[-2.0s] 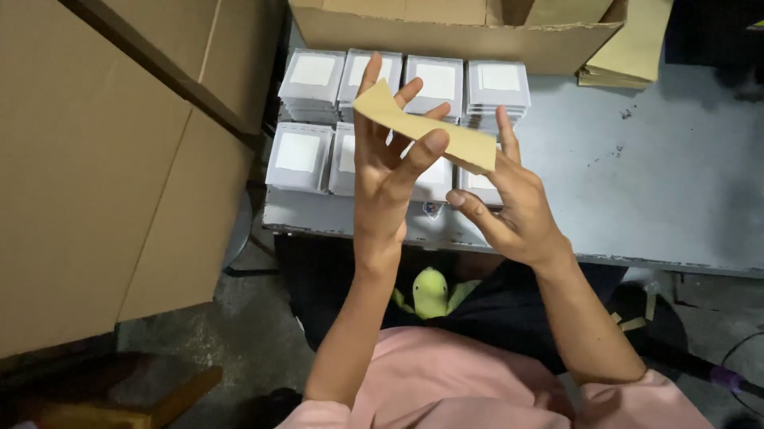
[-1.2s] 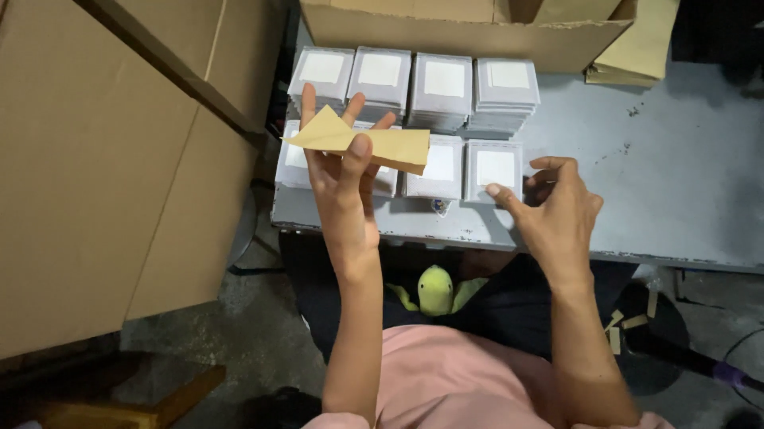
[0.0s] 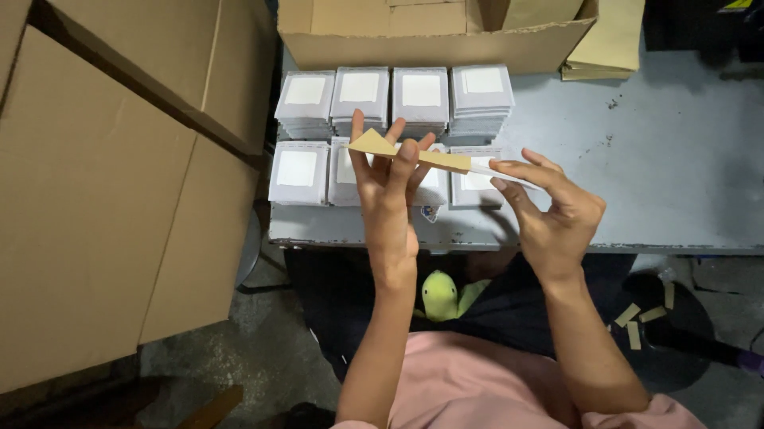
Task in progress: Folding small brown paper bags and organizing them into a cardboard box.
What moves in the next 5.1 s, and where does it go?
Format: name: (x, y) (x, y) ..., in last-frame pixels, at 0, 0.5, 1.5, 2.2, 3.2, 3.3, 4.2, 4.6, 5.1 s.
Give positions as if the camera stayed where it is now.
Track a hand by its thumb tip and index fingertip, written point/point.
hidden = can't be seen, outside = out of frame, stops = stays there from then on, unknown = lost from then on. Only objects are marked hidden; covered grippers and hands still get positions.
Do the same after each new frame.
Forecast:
small brown paper bag: (409, 154) (425, 158) (475, 81) (421, 105) (453, 118) (481, 129) (452, 110) (414, 49) outside
left hand: (414, 146)/(357, 114) (434, 143)/(374, 118) (451, 142)/(439, 143) (395, 76)/(403, 81) (429, 127)/(431, 115) (454, 130)/(458, 112) (431, 156)/(415, 139) (349, 21)/(349, 5) outside
right hand: (492, 176)/(500, 171) (484, 176)/(498, 159) (501, 56)/(524, 48) (451, 120)/(444, 86) (511, 37)/(476, 68) (496, 96)/(465, 57) (485, 53)/(475, 64) (436, 17)/outside outside

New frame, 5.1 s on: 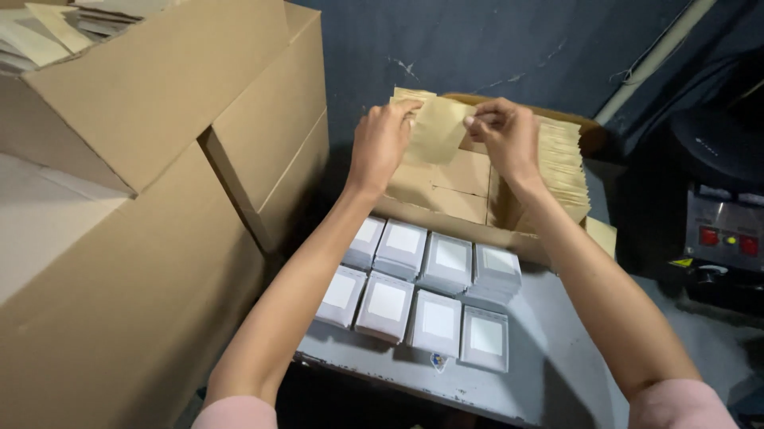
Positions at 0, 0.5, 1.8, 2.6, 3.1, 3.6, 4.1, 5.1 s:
small brown paper bag: (437, 130) (410, 127) (410, 136) stops
small brown paper bag: (602, 236) (602, 236) (602, 236) (602, 236) (612, 241) (666, 205) (533, 275) (505, 305)
left hand: (407, 122)/(422, 109) (384, 120)/(392, 101) (418, 223)/(429, 205) (536, 289)/(534, 271) (564, 300)/(558, 282) (581, 303)/(566, 268) (542, 290)/(515, 267) (496, 304)/(466, 263)
right hand: (466, 120)/(473, 111) (435, 122)/(433, 112) (629, 203)/(630, 203) (614, 267)/(631, 277) (630, 267)/(642, 272) (662, 244)/(667, 247) (579, 269)/(578, 262) (539, 294)/(537, 269)

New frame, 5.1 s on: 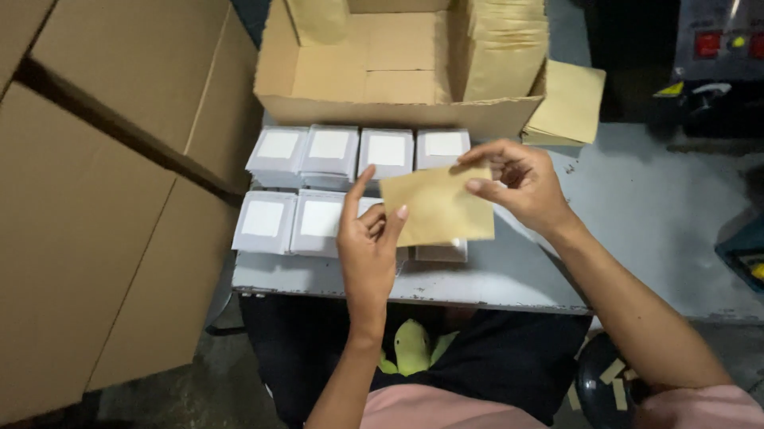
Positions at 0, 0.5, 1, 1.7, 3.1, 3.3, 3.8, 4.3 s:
small brown paper bag: (437, 205) (395, 149) (387, 145) (386, 121) (395, 146) stops
left hand: (406, 211)/(368, 168) (371, 201)/(310, 149) (341, 181)/(326, 173) (324, 144)/(323, 145) (348, 164)/(344, 159) (352, 166)/(348, 161) (346, 168)/(345, 163) (330, 168)/(338, 168)
right hand: (468, 185)/(464, 155) (393, 176)/(399, 156) (418, 144)/(426, 136) (443, 111)/(446, 103) (435, 142)/(445, 104) (433, 142)/(456, 114) (431, 144)/(440, 121) (431, 134)/(436, 139)

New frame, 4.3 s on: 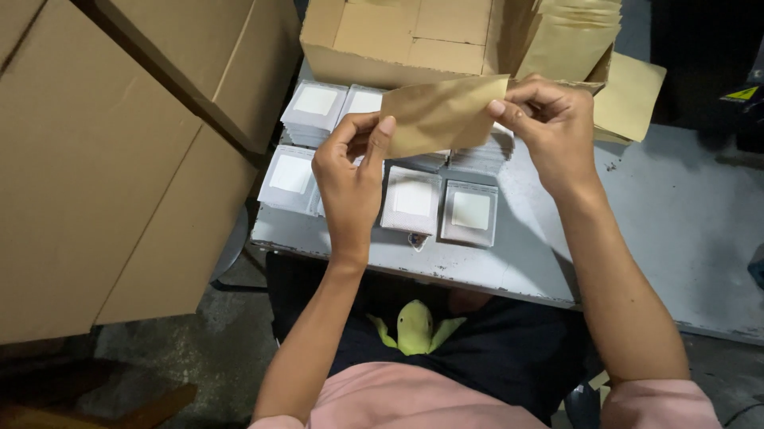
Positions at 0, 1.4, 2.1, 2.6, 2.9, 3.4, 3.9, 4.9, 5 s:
small brown paper bag: (444, 116) (441, 117) (450, 125) (444, 120) (396, 133) (306, 145) (281, 143) (326, 130) (334, 129)
flat white sachet: (412, 199) (412, 199) (412, 199) (412, 199) (412, 199) (412, 199) (401, 199) (481, 119) (484, 128)
left hand: (388, 121)/(392, 124) (376, 109)/(378, 108) (396, 115)/(391, 109) (391, 148)/(377, 117) (384, 168)/(309, 102) (316, 146)/(240, 106) (282, 135)/(217, 106) (308, 115)/(306, 107) (314, 114)/(312, 106)
right hand: (489, 103)/(494, 110) (503, 116)/(477, 104) (528, 109)/(506, 106) (504, 108)/(515, 138) (446, 177)/(461, 189) (393, 193)/(399, 185) (390, 223)/(387, 217) (461, 140)/(476, 122) (457, 139)/(479, 130)

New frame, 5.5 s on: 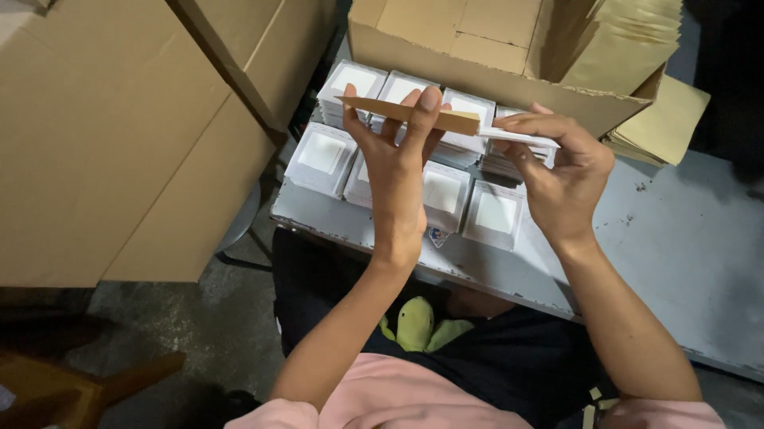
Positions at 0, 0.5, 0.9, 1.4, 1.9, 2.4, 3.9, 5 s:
small brown paper bag: (409, 114) (414, 113) (402, 111) (403, 113) (413, 118) (434, 128) (523, 114) (506, 147)
flat white sachet: (517, 136) (520, 129) (513, 132) (508, 140) (508, 161) (513, 151) hidden hidden
left hand: (432, 99)/(358, 81) (434, 102)/(352, 75) (420, 100)/(342, 77) (421, 100)/(343, 73) (434, 104)/(363, 78) (464, 121)/(374, 81) (482, 135)/(467, 115) (480, 134)/(468, 125)
right hand: (499, 137)/(511, 131) (505, 130)/(513, 121) (504, 134)/(511, 125) (495, 146)/(506, 135) (489, 156)/(478, 137) (483, 151)/(512, 139) (569, 110)/(572, 113) (549, 129)/(528, 157)

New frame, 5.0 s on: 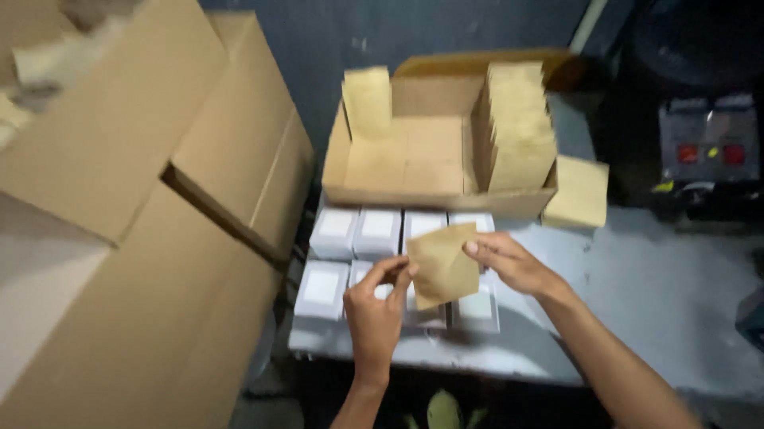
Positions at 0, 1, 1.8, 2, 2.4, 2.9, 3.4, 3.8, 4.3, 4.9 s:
small brown paper bag: (443, 265) (369, 132) (362, 112) stops
small brown paper bag: (578, 191) (578, 191) (578, 191) (578, 191) (578, 191) (578, 191) (578, 191) (574, 190) (496, 264) (438, 293)
left hand: (417, 267)/(409, 260) (342, 139)/(339, 113) (344, 129)/(336, 96) (344, 135)/(329, 102) (343, 151)/(332, 123) (388, 233)/(387, 213) (408, 238)/(400, 217) (401, 247)/(394, 226) (417, 264)/(401, 232) (401, 272)/(400, 267)
right hand: (471, 242)/(466, 263) (401, 118)/(394, 114) (389, 101)/(384, 94) (396, 105)/(389, 96) (418, 109)/(416, 98) (573, 212)/(566, 188) (547, 213)/(547, 197) (550, 218)/(548, 216) (536, 254)/(543, 238) (458, 281)/(456, 268)

